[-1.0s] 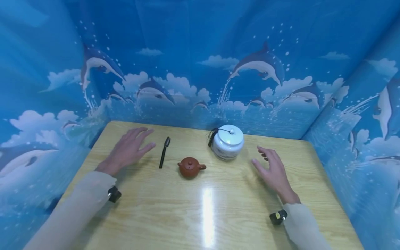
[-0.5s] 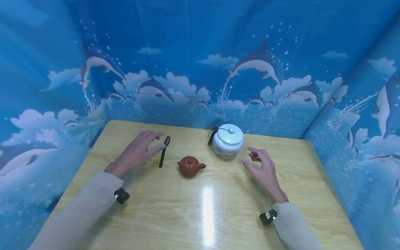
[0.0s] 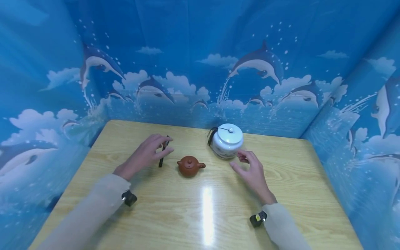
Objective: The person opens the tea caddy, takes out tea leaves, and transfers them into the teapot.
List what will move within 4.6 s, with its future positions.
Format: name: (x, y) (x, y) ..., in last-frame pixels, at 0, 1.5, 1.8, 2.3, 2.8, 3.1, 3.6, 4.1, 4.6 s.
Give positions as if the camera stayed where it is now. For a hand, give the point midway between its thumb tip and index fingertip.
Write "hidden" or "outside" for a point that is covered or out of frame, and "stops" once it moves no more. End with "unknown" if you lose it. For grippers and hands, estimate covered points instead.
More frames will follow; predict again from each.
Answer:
small brown clay teapot lid: (188, 162) (188, 162) (188, 162) (188, 162) (189, 162) (189, 161) (188, 165) (187, 177) (188, 186)
left hand: (172, 144) (189, 160) (191, 161) (191, 162) (191, 162) (191, 161) (190, 165) (189, 178) (190, 186)
right hand: (233, 157) (200, 164) (196, 164) stops

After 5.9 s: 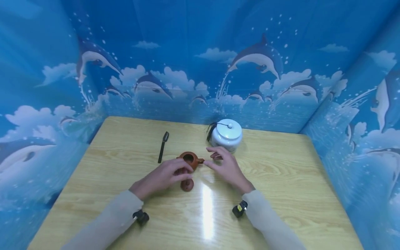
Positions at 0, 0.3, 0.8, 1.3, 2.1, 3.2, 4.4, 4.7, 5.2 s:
left hand: (191, 175) (195, 165) (203, 149) (209, 137) (222, 126) (232, 125) stops
right hand: (205, 156) (219, 151) (239, 138) (241, 131) (235, 130) stops

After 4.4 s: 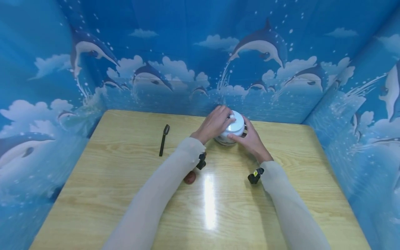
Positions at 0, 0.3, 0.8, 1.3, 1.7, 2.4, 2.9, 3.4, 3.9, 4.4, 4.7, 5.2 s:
white tea caddy lid with tassel: (231, 121) (231, 121) (233, 119) (233, 120) (236, 129) (231, 152) (233, 164) (232, 170) (231, 173) stops
left hand: (233, 117) (233, 118) (233, 117) (234, 119) (238, 128) (233, 151) (235, 163) (235, 170) (234, 174) (232, 170) (225, 161) (199, 145)

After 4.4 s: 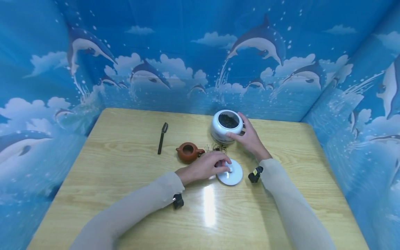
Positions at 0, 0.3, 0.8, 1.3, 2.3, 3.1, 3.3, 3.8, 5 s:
dark tea scoop: (162, 138) (162, 138) (162, 138) (162, 138) (162, 137) (164, 139) (164, 139) (163, 135) (186, 114)
left hand: (230, 168) (223, 160) (198, 144) (173, 137) (163, 142) (155, 143) (154, 141) (153, 133) (177, 109)

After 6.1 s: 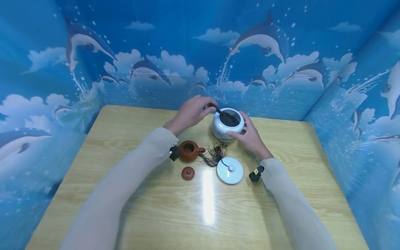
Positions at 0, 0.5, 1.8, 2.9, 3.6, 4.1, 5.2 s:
dark tea scoop: (220, 112) (221, 114) (216, 114) (200, 109) (176, 117) (172, 129) (173, 140)
left hand: (216, 108) (220, 113) (209, 109) (187, 104) (162, 110) (158, 122) (162, 133)

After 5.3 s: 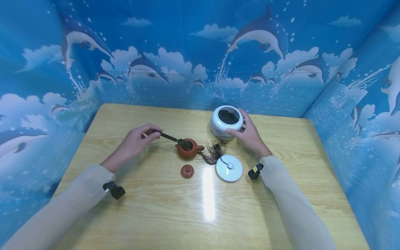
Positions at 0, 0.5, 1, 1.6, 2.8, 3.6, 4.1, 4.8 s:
dark tea scoop: (171, 138) (173, 137) (173, 137) (173, 136) (203, 110) (217, 109) (221, 112) (217, 114)
left hand: (160, 131) (163, 132) (163, 133) (163, 131) (189, 105) (213, 106) (219, 112) (215, 109)

